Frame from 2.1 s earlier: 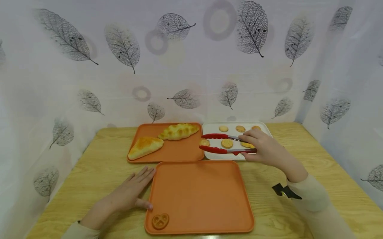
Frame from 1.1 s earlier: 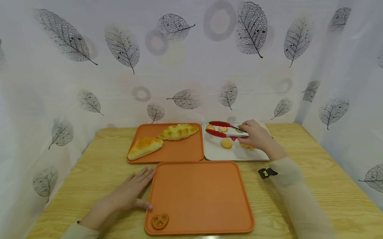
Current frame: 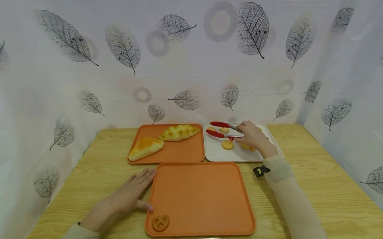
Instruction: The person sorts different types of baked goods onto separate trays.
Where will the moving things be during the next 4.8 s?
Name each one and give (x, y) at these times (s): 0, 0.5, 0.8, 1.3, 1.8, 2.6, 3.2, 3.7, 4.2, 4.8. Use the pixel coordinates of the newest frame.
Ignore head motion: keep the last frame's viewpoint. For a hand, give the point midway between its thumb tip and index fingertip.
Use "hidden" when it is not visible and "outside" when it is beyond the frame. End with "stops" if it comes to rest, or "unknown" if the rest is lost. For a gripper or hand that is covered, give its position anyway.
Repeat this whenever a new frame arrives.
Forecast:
red-tipped metal tongs: (229, 131) (230, 136) (233, 142) (230, 155) (217, 178) (201, 205) (196, 206) (198, 207) (209, 201) (215, 196)
brown pretzel-shaped cookie: (161, 223) (161, 223) (161, 223) (161, 223) (161, 223) (161, 223) (161, 223) (163, 224) (174, 215) (180, 208)
right hand: (236, 134) (239, 139) (241, 144) (236, 158) (223, 179) (208, 201) (203, 204) (204, 205) (215, 199) (221, 195)

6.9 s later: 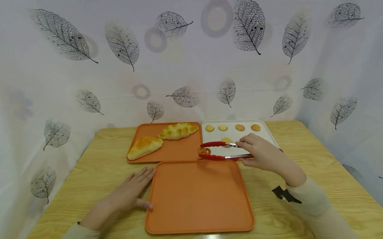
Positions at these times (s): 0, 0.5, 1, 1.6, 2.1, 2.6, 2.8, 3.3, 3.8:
red-tipped metal tongs: (231, 151) (237, 144) (236, 143) (241, 138) (258, 126) (282, 122) (290, 124) (294, 132) hidden
brown pretzel-shaped cookie: (204, 152) (212, 143) stops
right hand: (238, 152) (241, 145) (240, 144) (246, 140) (267, 130) (290, 127) (296, 128) (300, 137) unknown

